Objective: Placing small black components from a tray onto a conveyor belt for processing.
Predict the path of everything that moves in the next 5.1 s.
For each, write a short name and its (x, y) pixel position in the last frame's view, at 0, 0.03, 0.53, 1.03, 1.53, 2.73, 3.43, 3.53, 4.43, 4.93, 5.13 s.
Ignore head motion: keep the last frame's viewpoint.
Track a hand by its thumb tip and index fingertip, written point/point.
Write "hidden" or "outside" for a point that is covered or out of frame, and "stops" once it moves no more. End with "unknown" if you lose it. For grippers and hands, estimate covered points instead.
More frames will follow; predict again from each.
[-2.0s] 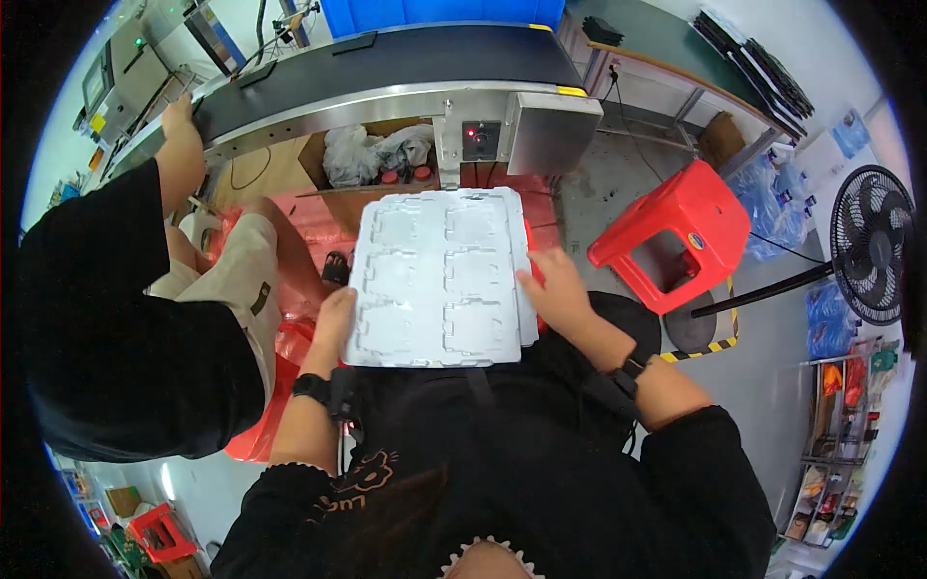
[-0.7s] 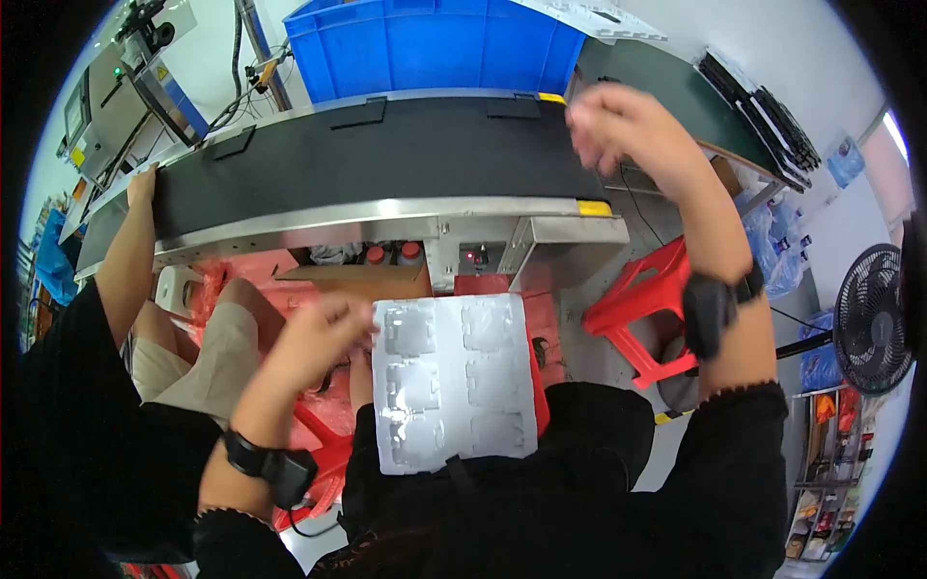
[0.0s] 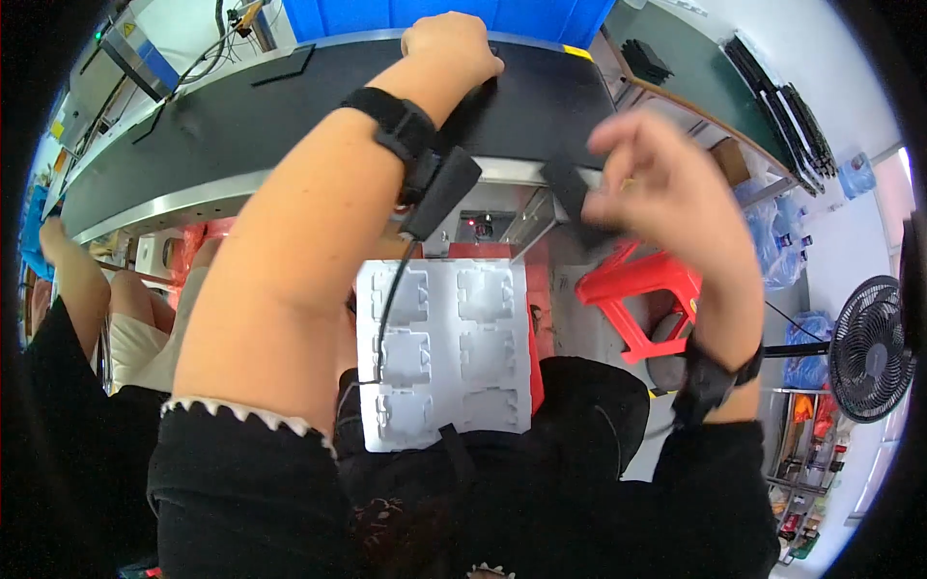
flat black component: (575, 200) (559, 253) (485, 293) stops
flat black component: (488, 75) (489, 78) (419, 308) (402, 302) stops
flat black component: (282, 67) (282, 67) (282, 67) (282, 67) (555, 65) (481, 350) stops
flat black component: (148, 124) (148, 124) (148, 124) (148, 124) (148, 124) (412, 369) (415, 355) (419, 355) (396, 360) (398, 349) (397, 353)
flat black component: hidden hidden hidden (123, 161) (123, 161) (123, 161) (123, 161) (123, 161) (571, 234) (488, 407) (492, 411)
left hand: (495, 64)/(459, 47) (495, 71)/(457, 51) (413, 336)/(412, 267) (388, 322)/(405, 293) (371, 217)/(383, 182) (401, 393)/(410, 347) (425, 394)/(406, 350) (432, 388)/(417, 343) (404, 384)/(396, 354) (403, 374)/(400, 361) (402, 376)/(400, 359)
right hand: (596, 189)/(602, 144) (578, 240)/(581, 192) (489, 303)/(502, 283) (517, 283)/(490, 254) (577, 84)/(575, 51) (494, 365)/(509, 347) (562, 95)/(562, 112) (544, 55)/(551, 71) (577, 228)/(595, 235) (496, 413)/(519, 416) (533, 301)/(554, 308)

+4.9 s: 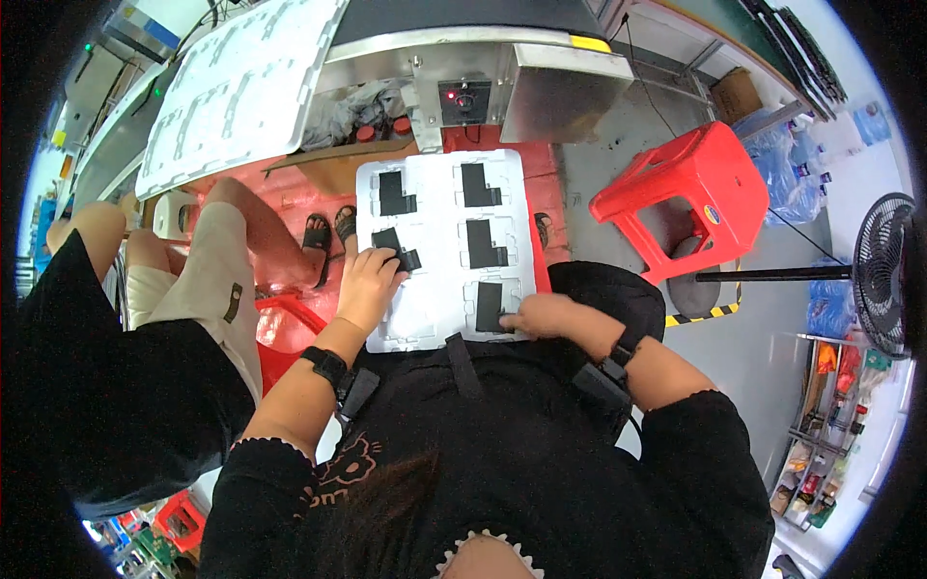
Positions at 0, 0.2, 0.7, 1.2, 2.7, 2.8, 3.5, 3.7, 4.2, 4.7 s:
white plastic tray: (239, 90) (239, 90) (239, 90) (239, 90) (315, 198) (319, 196) (445, 253) (448, 254) stops
flat black component: hidden hidden outside (652, 155) (414, 306) (417, 312) hidden hidden hidden hidden
flat black component: hidden hidden hidden hidden outside outside outside outside (619, 98) (477, 190)
flat black component: hidden hidden hidden hidden hidden hidden outside outside outside (473, 62)
left hand: (400, 278)/(396, 264) (399, 281)/(396, 262) (393, 296)/(401, 276) (387, 281)/(395, 263) (158, 225)/(177, 200) (159, 233)/(178, 206) (364, 212)/(347, 213) (381, 220)/(358, 224) outside (409, 160)/(409, 84)
right hand: (500, 315)/(527, 322) (516, 163)/(542, 177) outside (709, 181)/(710, 181) (424, 322)/(436, 332) (426, 324)/(439, 332) outside outside (638, 98)/(632, 121) (486, 205)/(495, 212)

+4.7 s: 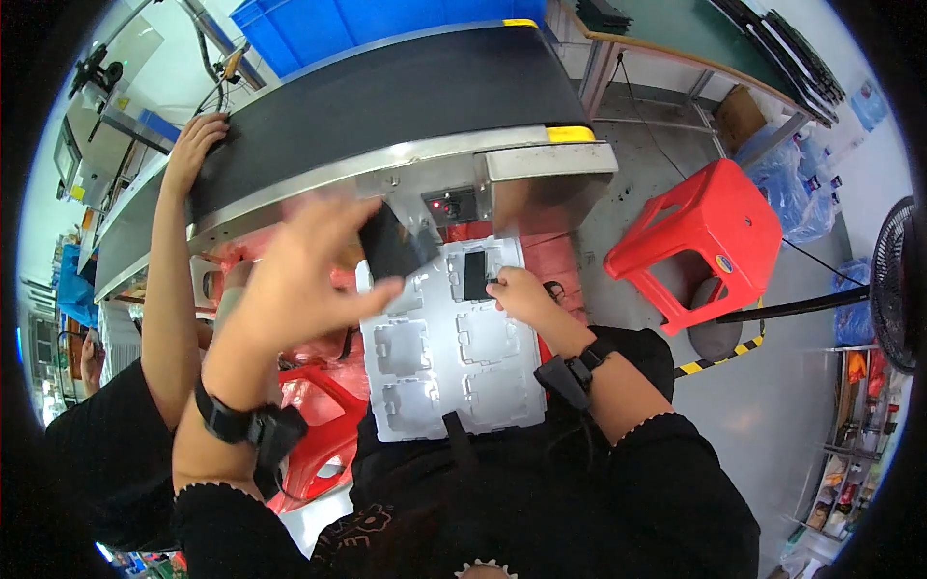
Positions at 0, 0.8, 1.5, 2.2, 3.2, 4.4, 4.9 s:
white plastic tray: (452, 342) (452, 342) (458, 330) (356, 381) (324, 368) (331, 372) (342, 369)
flat black component: (500, 392) (500, 392) (500, 392) (500, 392) (511, 411) (475, 480) (475, 480)
flat black component: (477, 275) (313, 324) stops
flat black component: (394, 243) (375, 291) (280, 369) stops
left hand: (386, 288)/(374, 207) (409, 310)/(394, 282) (395, 382)/(388, 367) (294, 417)/(307, 411) (281, 428)/(293, 421) stops
right hand: (488, 287)/(499, 292) (374, 7)/(394, 2) (540, 371)/(564, 354) (446, 457)/(445, 422) (522, 404)/(515, 394) (450, 394)/(447, 384) (425, 397)/(446, 387)

